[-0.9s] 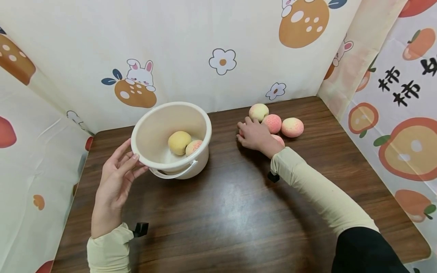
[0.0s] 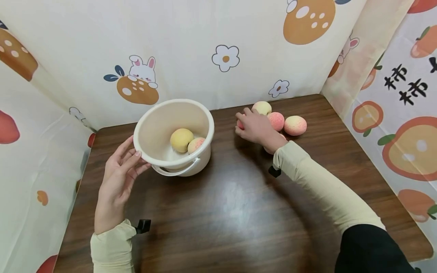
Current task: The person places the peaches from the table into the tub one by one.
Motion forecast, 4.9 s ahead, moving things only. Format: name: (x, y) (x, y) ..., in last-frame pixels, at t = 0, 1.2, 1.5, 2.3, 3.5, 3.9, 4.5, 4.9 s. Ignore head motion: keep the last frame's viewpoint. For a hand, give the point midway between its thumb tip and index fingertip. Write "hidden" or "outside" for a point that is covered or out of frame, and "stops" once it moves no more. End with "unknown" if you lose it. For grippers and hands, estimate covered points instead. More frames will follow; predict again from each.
deep pink peach: (242, 124) (224, 107) (215, 109) (196, 115) (187, 127) (187, 130) hidden hidden
right hand: (238, 125) (216, 105) (206, 106) (185, 113) (181, 130) (182, 135) (185, 132) (184, 131)

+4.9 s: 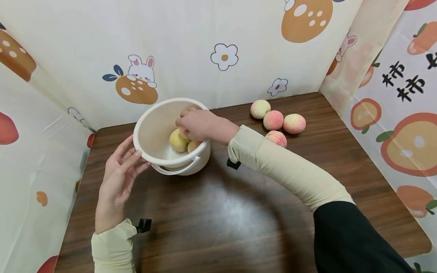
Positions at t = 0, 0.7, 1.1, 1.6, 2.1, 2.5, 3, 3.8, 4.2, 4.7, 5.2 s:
speckled pink and cream peach: (276, 140) (276, 140) (276, 140) (276, 140) (276, 140) (276, 140) (276, 140) hidden hidden (269, 139) (267, 139)
right hand: (183, 130) (181, 115) (189, 108) (201, 100) (213, 103) (224, 110) (243, 117) (267, 136) (266, 139) (265, 141) (263, 141)

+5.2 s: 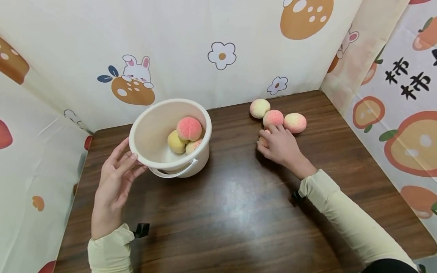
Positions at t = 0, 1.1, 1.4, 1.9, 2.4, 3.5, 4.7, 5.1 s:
speckled pink and cream peach: (266, 140) (239, 124) (231, 120) (218, 117) (199, 118) (181, 128) hidden (172, 156)
right hand: (262, 141) (232, 122) (221, 116) (207, 113) (188, 116) (172, 128) (169, 146) (174, 149)

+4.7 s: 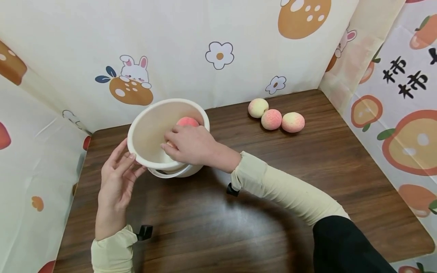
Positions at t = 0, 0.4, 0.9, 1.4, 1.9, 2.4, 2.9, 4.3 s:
right hand: (166, 146) (172, 150) (170, 148) (170, 147) (167, 134) (195, 110) (223, 98) (247, 107)

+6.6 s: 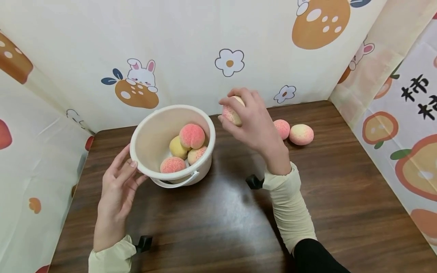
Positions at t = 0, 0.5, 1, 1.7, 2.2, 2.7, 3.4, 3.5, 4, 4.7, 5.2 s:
pale yellow peach: (234, 111) (206, 129) (192, 135) (185, 145) hidden hidden (184, 162) stops
right hand: (221, 110) (191, 130) (180, 137) (171, 150) (175, 157) (178, 157) (181, 150) (183, 147) (204, 131) (233, 122) (249, 120)

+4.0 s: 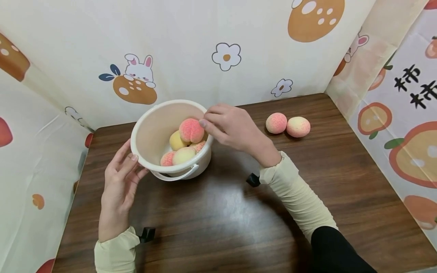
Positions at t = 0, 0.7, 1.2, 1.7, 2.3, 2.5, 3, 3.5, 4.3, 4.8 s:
right hand: (202, 125) (231, 116) (247, 114) (256, 114) (264, 117) (266, 118) (266, 120) (266, 119) (267, 118) (261, 116)

